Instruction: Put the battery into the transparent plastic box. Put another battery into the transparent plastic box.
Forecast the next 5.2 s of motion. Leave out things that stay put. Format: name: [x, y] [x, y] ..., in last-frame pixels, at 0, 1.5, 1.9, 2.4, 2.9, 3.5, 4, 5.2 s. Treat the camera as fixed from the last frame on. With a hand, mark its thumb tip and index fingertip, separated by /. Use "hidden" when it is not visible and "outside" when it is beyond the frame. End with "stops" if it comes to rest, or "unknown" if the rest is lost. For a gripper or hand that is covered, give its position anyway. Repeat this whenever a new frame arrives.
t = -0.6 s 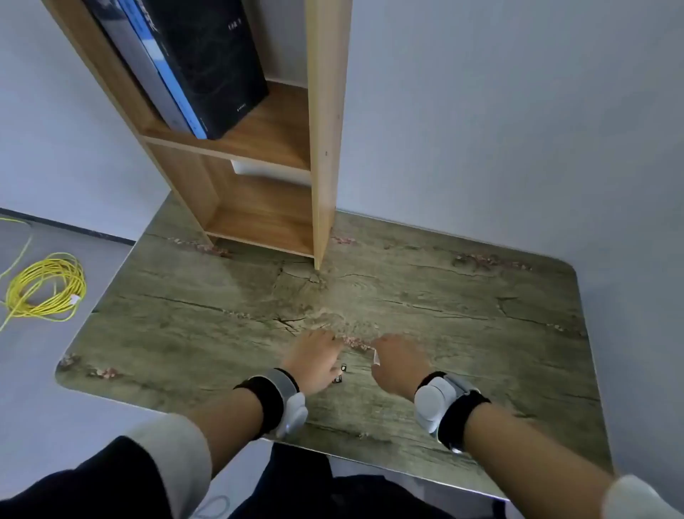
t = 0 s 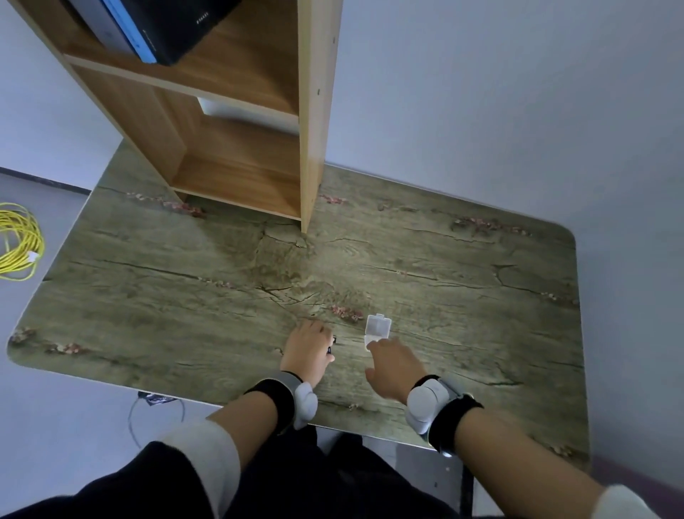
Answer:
small black battery with white label: [330, 350] [374, 350] stops
tiny dark battery with pale spot: [335, 339] [335, 339] [335, 339] [334, 340] [333, 341] [352, 345] [369, 350] [376, 352]
left hand: [333, 351]/[328, 341] [368, 343]/[370, 346] [363, 376]/[372, 362] [346, 344]/[346, 334] [331, 344]/[328, 344] [327, 343]/[333, 339] [364, 350]/[365, 357] [360, 332]/[361, 325]
right hand: [369, 365]/[372, 348] [385, 399]/[378, 365] [385, 399]/[376, 365] [387, 400]/[376, 363] [385, 400]/[372, 360] [383, 402]/[370, 362] [383, 403]/[372, 365] [383, 405]/[375, 367]

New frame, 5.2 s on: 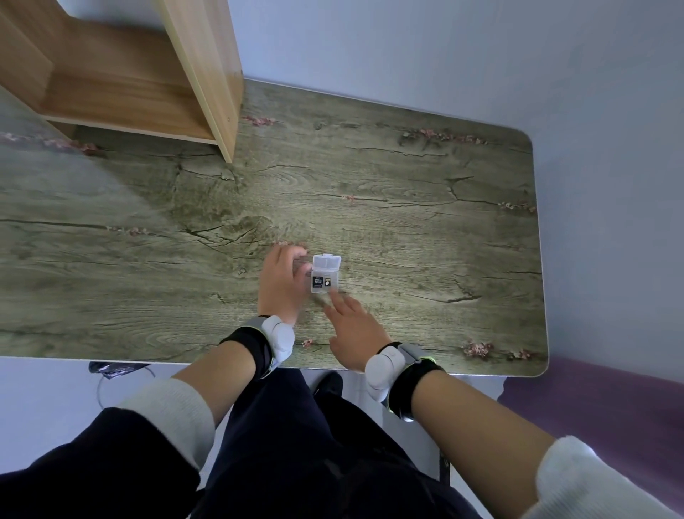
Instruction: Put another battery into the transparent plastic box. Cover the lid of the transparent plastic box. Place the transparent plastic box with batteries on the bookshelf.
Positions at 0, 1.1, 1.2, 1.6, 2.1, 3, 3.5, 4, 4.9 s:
small transparent plastic box with hinged lid: [325, 276] [323, 285] [325, 284] [329, 281] [328, 281] [306, 245] [113, 11] outside outside
small black battery with white label: [317, 281] hidden hidden hidden hidden [294, 243] [111, 17] outside outside
tiny dark battery with pale spot: [327, 282] [327, 282] [327, 282] hidden hidden [309, 244] [146, 15] hidden hidden
left hand: [303, 264]/[303, 257] [312, 299]/[313, 290] [314, 297]/[316, 291] [316, 297]/[315, 293] [316, 295]/[317, 289] [299, 263]/[293, 250] [131, 53]/[94, 16] outside outside
right hand: [336, 336]/[326, 300] [351, 322]/[338, 297] [347, 320]/[333, 289] [350, 324]/[332, 290] [347, 320]/[331, 290] [334, 275]/[313, 237] [227, 102]/[155, 1] outside [83, 4]/outside

